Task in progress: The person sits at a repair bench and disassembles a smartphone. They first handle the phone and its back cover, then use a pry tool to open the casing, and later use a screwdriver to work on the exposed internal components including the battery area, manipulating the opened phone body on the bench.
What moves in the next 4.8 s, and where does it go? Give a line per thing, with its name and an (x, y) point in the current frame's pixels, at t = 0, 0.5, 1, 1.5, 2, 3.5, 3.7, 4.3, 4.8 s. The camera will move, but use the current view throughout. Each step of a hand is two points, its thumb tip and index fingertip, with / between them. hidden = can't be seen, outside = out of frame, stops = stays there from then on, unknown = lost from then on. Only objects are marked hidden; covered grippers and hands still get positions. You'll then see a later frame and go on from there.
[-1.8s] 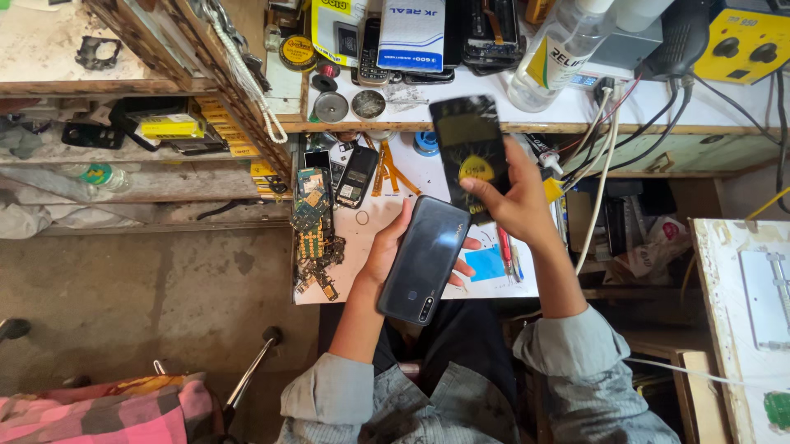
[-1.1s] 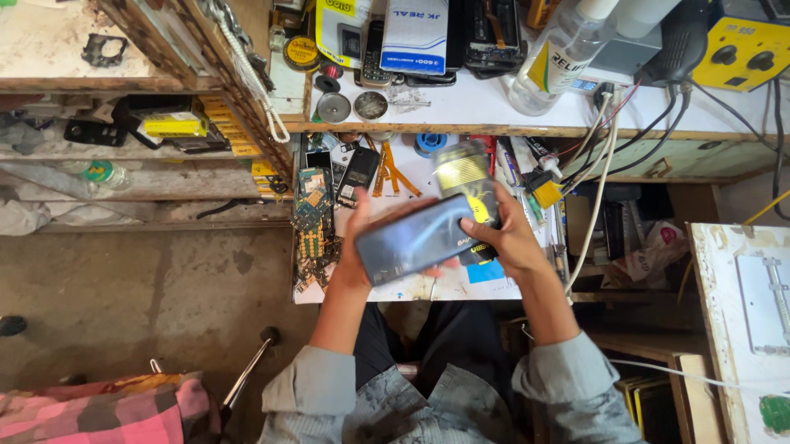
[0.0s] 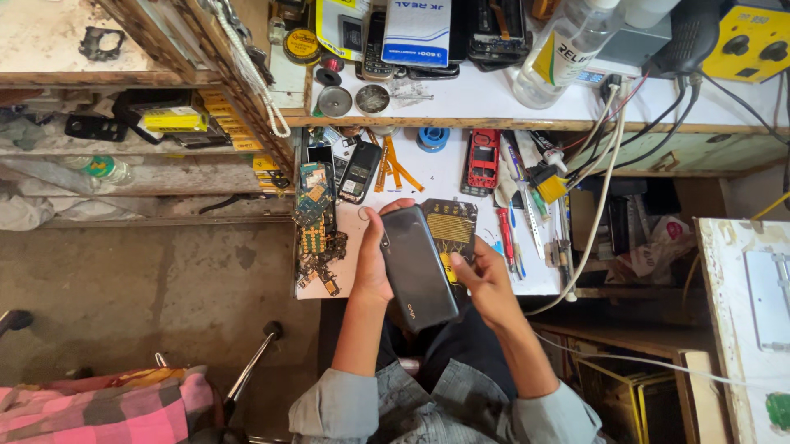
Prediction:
dark blue Vivo smartphone: (417, 266) (422, 277) (431, 258) (422, 250) (425, 254) (433, 255) (432, 251) (442, 262) (434, 253)
black and yellow screen protector pack: (451, 249) (457, 258) (475, 234) (473, 212) (464, 203) (451, 181) (449, 175) (422, 193) (451, 184)
left hand: (368, 208)/(408, 201) (387, 220)/(411, 211) (396, 218)/(430, 222) (394, 220)/(446, 236) (407, 222)/(449, 254) (416, 221)/(454, 263) (413, 218)/(454, 256) (431, 226)/(463, 275) (420, 219)/(460, 256)
right hand: (452, 256)/(444, 238) (449, 257)/(443, 244) (464, 222)/(463, 214) (456, 201)/(465, 193) (444, 189)/(456, 196) (434, 189)/(430, 164) (459, 208)/(449, 185) (428, 200)/(434, 198) (452, 194)/(467, 204)

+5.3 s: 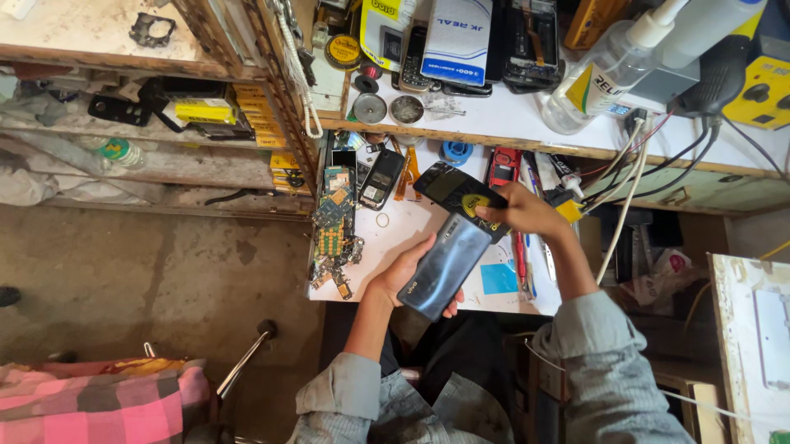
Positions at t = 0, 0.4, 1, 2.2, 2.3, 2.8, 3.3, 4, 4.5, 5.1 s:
dark blue Vivo smartphone: (444, 266) (448, 269) (449, 269) (404, 238) (404, 238) (408, 239) (409, 232) stops
black and yellow screen protector pack: (463, 199) (448, 207) (448, 206) (510, 105) (490, 66) (470, 25) stops
left hand: (434, 231)/(473, 270) (438, 232)/(472, 277) (434, 229)/(472, 278) (369, 222)/(420, 218) (370, 221)/(425, 217) (373, 221)/(426, 215) (378, 222)/(432, 224) (385, 222)/(431, 223) (386, 223)/(416, 215) (426, 250)/(408, 201)
right hand: (466, 213)/(494, 222) (453, 220)/(477, 224) (465, 204)/(484, 206) (519, 139)/(549, 119) (497, 87)/(525, 73) (456, 49)/(483, 29) (410, 276)/(431, 237) (418, 280)/(432, 243) (414, 279)/(433, 229) (430, 281)/(431, 227)

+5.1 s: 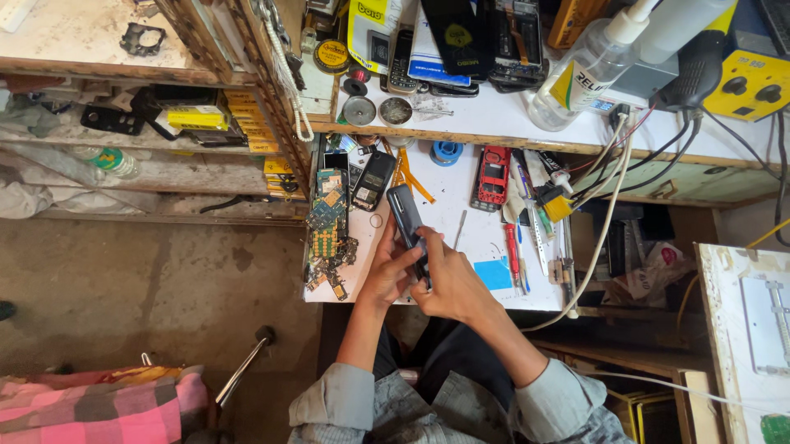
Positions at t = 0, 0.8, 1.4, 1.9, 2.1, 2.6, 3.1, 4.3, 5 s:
dark blue Vivo smartphone: (409, 232) (410, 234) (424, 244) (422, 246) (423, 247) (426, 253) (426, 255) (429, 248) (426, 244)
left hand: (420, 250)/(401, 202) (417, 244)/(402, 202) (437, 259)/(410, 201) (436, 260)/(409, 201) (436, 262)/(410, 201) (438, 266)/(417, 202) (438, 264)/(419, 204) (440, 259)/(419, 203) (437, 255)/(413, 200)
right hand: (425, 280)/(425, 227) (434, 271)/(429, 237) (424, 234)/(424, 207) (421, 230)/(406, 184) (422, 232)/(411, 189) (420, 232)/(412, 188) (420, 234)/(411, 197) (422, 217)/(415, 198) (425, 222)/(421, 181)

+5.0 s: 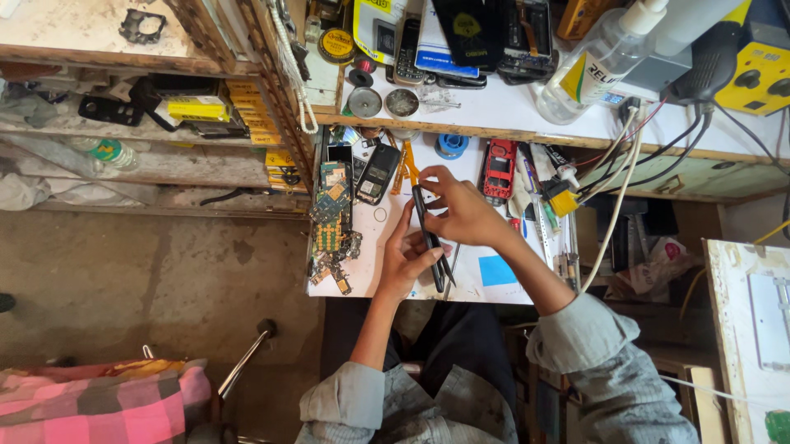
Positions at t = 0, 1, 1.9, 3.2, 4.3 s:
left hand: (440, 250)/(416, 194) (442, 253)/(414, 196) (429, 254)/(416, 201) (427, 248)/(415, 208) (436, 258)/(422, 210)
right hand: (429, 216)/(425, 175) (432, 229)/(423, 181) (429, 238)/(421, 203) (433, 228)/(434, 196) (435, 272)/(435, 179)

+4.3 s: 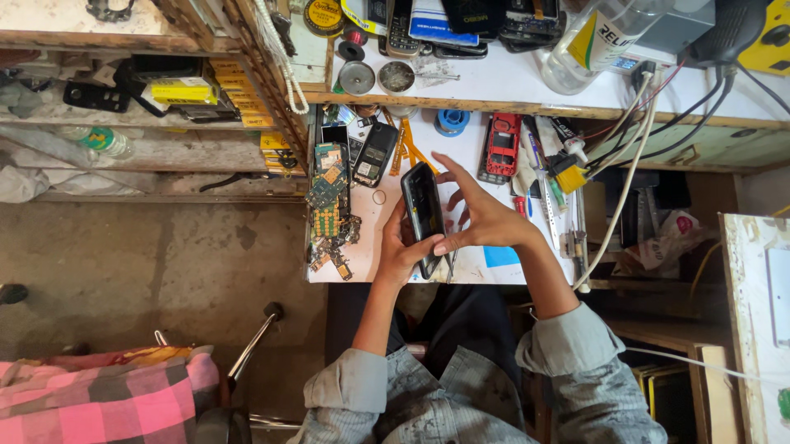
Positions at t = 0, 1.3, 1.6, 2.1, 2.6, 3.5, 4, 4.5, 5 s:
dark blue Vivo smartphone: (423, 218) (413, 217) (415, 219) (415, 218) (410, 221) (412, 222) (413, 220) (399, 221) (429, 208)
left hand: (439, 239)/(423, 190) (409, 241)/(413, 193) (405, 246)/(415, 195) (404, 250)/(419, 195) (376, 237)/(421, 203) (371, 237)/(419, 206) (385, 247)/(420, 204) (383, 222)/(410, 198) (438, 223)/(407, 179)
right hand: (438, 254)/(435, 158) (419, 244)/(439, 161) (410, 237)/(438, 166) (396, 233)/(435, 168) (401, 228)/(432, 171) (397, 230)/(428, 175) (389, 233)/(424, 180) (417, 237)/(436, 235) (438, 240)/(443, 226)

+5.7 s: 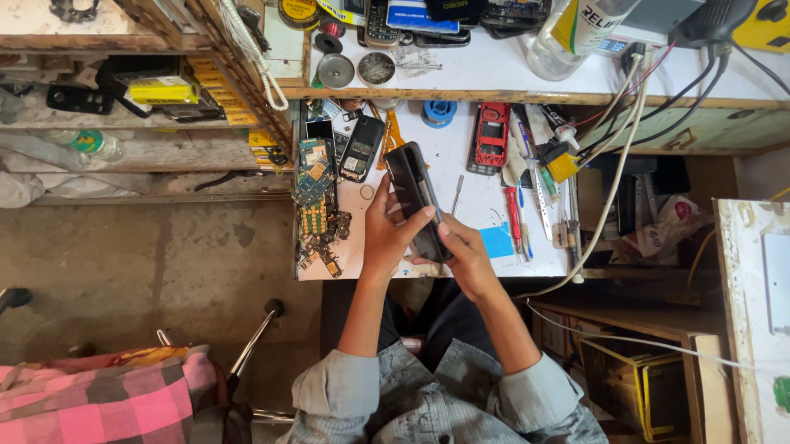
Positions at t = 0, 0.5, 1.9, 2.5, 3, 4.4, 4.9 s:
dark blue Vivo smartphone: (418, 202) (428, 199) (421, 203) (415, 211) (429, 216) (362, 209) (361, 214)
left hand: (430, 211)/(410, 171) (419, 211)/(403, 174) (432, 199)/(401, 181) (402, 201)/(400, 184) (360, 190)/(402, 197) (350, 204)/(356, 196) (351, 209)/(352, 196)
right hand: (444, 225)/(419, 215) (461, 220)/(429, 215) (434, 242)/(428, 219) (438, 245)/(435, 220) (480, 231)/(460, 207) (334, 134)/(342, 127) (223, 26)/(251, 26)

